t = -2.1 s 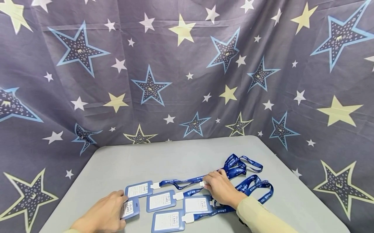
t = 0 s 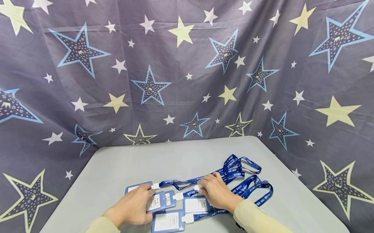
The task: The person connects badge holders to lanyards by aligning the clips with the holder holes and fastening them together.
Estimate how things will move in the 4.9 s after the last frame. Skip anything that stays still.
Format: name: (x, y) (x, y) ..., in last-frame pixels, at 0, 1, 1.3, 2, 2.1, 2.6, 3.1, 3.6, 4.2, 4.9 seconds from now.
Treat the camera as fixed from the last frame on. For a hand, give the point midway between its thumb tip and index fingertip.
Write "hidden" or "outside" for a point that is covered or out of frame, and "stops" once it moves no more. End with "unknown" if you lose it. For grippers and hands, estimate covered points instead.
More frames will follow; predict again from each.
blue badge holder with white card: (154, 203) (163, 202) (166, 201) (168, 200) (169, 200) (171, 200) (173, 200) stops
blue lanyard with white clip: (232, 175) (229, 178) (229, 178) (227, 179) (227, 179) (226, 180) stops
left hand: (149, 202) (159, 200) (161, 200) (164, 199) (165, 199) (166, 200) stops
right hand: (194, 187) (190, 190) (189, 190) (186, 191) (186, 191) (185, 193) (185, 194) (184, 194) (183, 196) (183, 197)

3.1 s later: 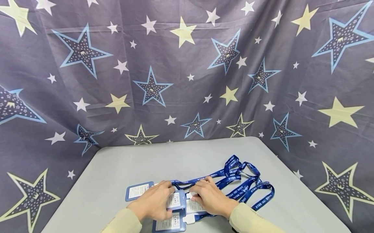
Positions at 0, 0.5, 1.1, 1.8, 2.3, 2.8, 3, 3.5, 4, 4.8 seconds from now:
blue badge holder with white card: (174, 201) (175, 201) (175, 201) (176, 201) (176, 201) (176, 201) (176, 201) (176, 200) (176, 199) (173, 191)
left hand: (169, 200) (169, 200) (169, 200) (169, 202) (170, 203) (171, 201) (172, 201) (172, 200) (171, 198) (168, 191)

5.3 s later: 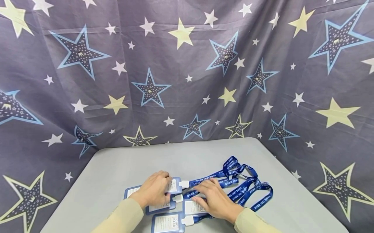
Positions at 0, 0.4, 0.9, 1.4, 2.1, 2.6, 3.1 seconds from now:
blue badge holder with white card: (172, 186) (170, 181) (169, 177) (169, 172) (176, 174) (177, 178) hidden
left hand: (166, 186) (165, 182) (164, 179) (163, 176) (169, 176) (170, 180) unknown

